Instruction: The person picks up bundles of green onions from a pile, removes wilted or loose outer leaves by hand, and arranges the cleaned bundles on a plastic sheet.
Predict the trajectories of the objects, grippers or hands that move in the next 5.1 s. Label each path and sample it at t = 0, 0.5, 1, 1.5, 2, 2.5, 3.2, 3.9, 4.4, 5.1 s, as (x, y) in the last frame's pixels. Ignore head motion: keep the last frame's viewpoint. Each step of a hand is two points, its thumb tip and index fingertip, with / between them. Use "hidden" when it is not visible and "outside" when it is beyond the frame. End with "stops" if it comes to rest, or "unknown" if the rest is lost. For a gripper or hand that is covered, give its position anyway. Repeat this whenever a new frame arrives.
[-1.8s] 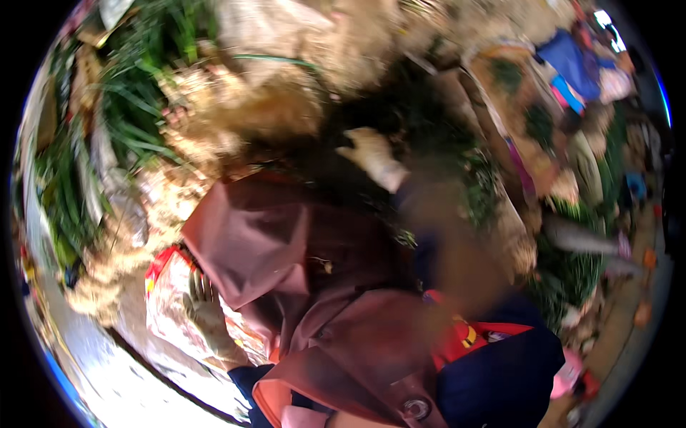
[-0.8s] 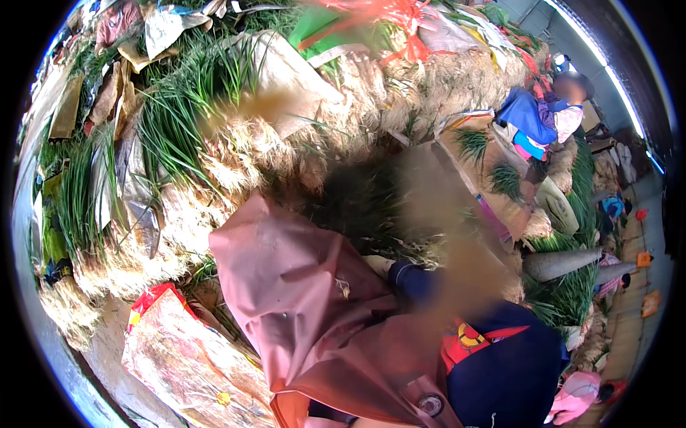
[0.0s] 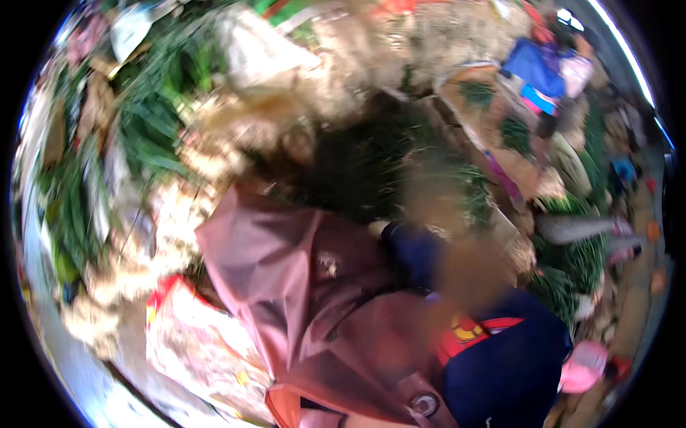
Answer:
loose heap of green onions: (159, 118) (159, 118) (166, 107) (173, 111) (181, 106) (166, 101) (163, 108) (155, 123) stops
thick bunch of green onions: hidden hidden hidden hidden hidden hidden hidden hidden (105, 245) (107, 227)
right hand: (360, 233)/(361, 231) (263, 134)/(260, 127) (207, 92)/(222, 85) (231, 94)/(232, 95) (227, 60)/(230, 62) (226, 89)/(217, 71) (174, 134)/(185, 93) (225, 89)/(220, 78) (239, 90)/(233, 81) (263, 114)/(260, 105)

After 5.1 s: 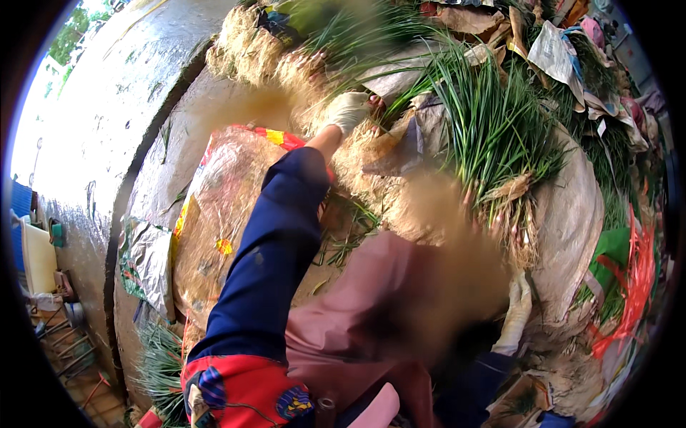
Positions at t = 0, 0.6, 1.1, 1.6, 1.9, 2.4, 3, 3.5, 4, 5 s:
thick bunch of green onions: (375, 107) (383, 112) (331, 125) (346, 133) (344, 135) (298, 176) (345, 198) (555, 219) (547, 225) (547, 225)
left hand: (365, 105)/(361, 101) (383, 116)/(379, 106) (330, 150)/(335, 130) (333, 151)/(313, 126) (335, 148)/(339, 148) (254, 190)/(274, 192) (257, 246)/(261, 192) (500, 193)/(497, 192) (474, 177)/(465, 159) (509, 301)/(510, 304)
right hand: (515, 283)/(520, 272) (493, 282)/(498, 275) (487, 262)/(491, 242) (343, 169)/(349, 174) (352, 159)/(335, 162) (260, 212)/(266, 213) (316, 334)/(312, 271) (555, 246)/(545, 231) (554, 253)/(553, 262) (525, 282)/(516, 280)

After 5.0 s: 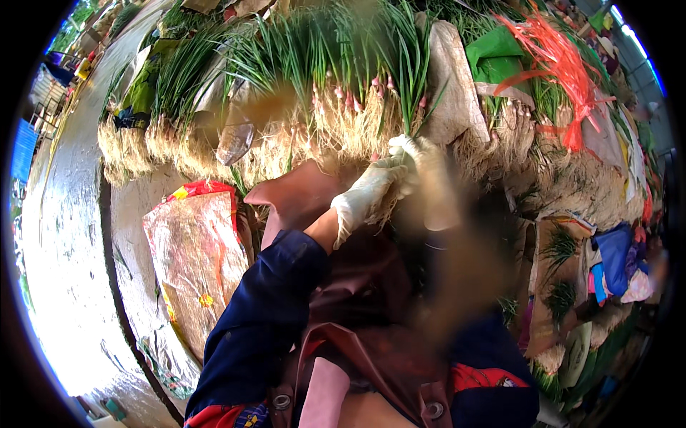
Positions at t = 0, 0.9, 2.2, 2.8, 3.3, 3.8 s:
neat bunch of green onions: (407, 128) (363, 97) (389, 117) (372, 96) (380, 117) (374, 131)
left hand: (405, 165)/(414, 167) (401, 114)/(404, 118) (409, 134)/(407, 143) (393, 101)/(406, 105) (398, 124)/(401, 132) (397, 148)/(397, 154)
right hand: (403, 139)/(398, 145) (406, 95)/(407, 100) (403, 112)/(404, 119) (418, 99)/(427, 100) (409, 109)/(401, 121) (396, 118)/(409, 93)

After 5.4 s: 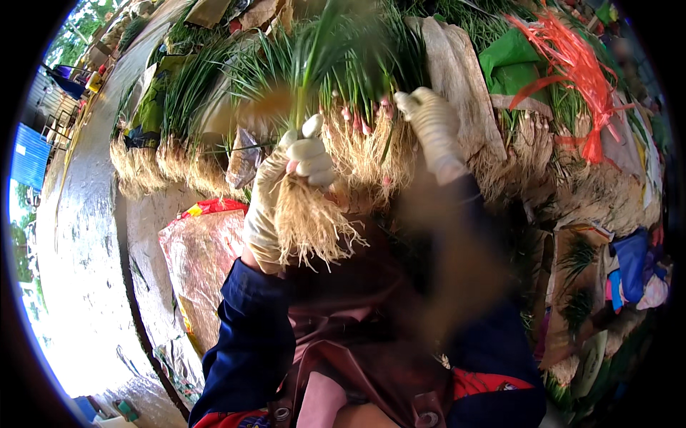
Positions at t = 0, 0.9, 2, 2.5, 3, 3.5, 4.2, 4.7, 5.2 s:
neat bunch of green onions: (302, 123) (349, 128) (345, 146) (310, 155) (324, 144) (341, 164) (332, 148) (330, 147) (321, 144)
left hand: (285, 136)/(313, 124) (372, 147)/(371, 150) (373, 162)/(379, 158) (329, 158)/(346, 158) (348, 155)/(360, 153) (361, 182)/(371, 183) (356, 162)/(360, 159) (352, 165)/(358, 156) (345, 155)/(354, 155)
right hand: (386, 105)/(399, 117) (364, 126)/(376, 127) (376, 153)/(384, 156) (414, 204)/(422, 208) (386, 103)/(392, 109) (383, 140)/(379, 148) (360, 186)/(369, 176) (374, 131)/(369, 109) (380, 127)/(388, 129)

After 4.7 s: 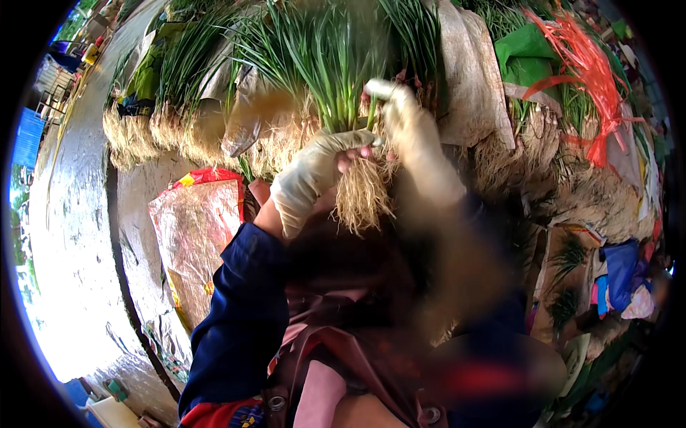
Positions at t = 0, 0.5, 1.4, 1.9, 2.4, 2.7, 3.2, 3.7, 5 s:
neat bunch of green onions: (343, 116) (332, 112) (335, 128) (344, 134) (350, 140) (366, 138) (310, 99) (337, 129) (277, 104)
left hand: (365, 135)/(371, 127) (357, 125)/(366, 126) (358, 148)/(363, 142) (371, 154)/(371, 153) (371, 160)/(371, 167) (388, 165)/(397, 164) (323, 113)/(335, 106) (367, 147)/(369, 146) (296, 121)/(311, 113)
right hand: (388, 104)/(385, 81) (393, 101)/(401, 104) (397, 171)/(409, 170) (384, 159)/(386, 163) (387, 133)/(390, 132) (442, 129)/(449, 129) (379, 107)/(392, 109) (372, 156)/(379, 157) (406, 102)/(415, 118)

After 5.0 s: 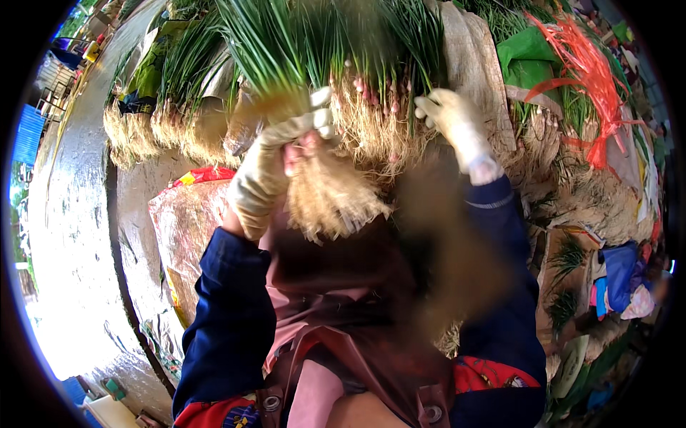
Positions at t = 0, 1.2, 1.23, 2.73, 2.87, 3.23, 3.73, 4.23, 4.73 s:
neat bunch of green onions: (287, 102) (321, 138) (318, 137) (324, 127) (325, 127) (354, 141) (336, 136) (330, 136) (354, 143)
left hand: (306, 119)/(321, 111) (336, 151)/(356, 143) (332, 146)/(352, 134) (340, 144)/(357, 127) (346, 143)/(363, 129) (372, 159)/(392, 161) (352, 155)/(368, 137) (347, 149)/(366, 137) (372, 160)/(392, 155)
right hand: (413, 104)/(420, 120) (434, 157)/(443, 160) (439, 155)/(448, 158) (404, 76)/(411, 79) (413, 79)/(418, 84) (384, 137)/(377, 148) (442, 163)/(457, 158) (408, 128)/(401, 132) (384, 130)/(380, 130)

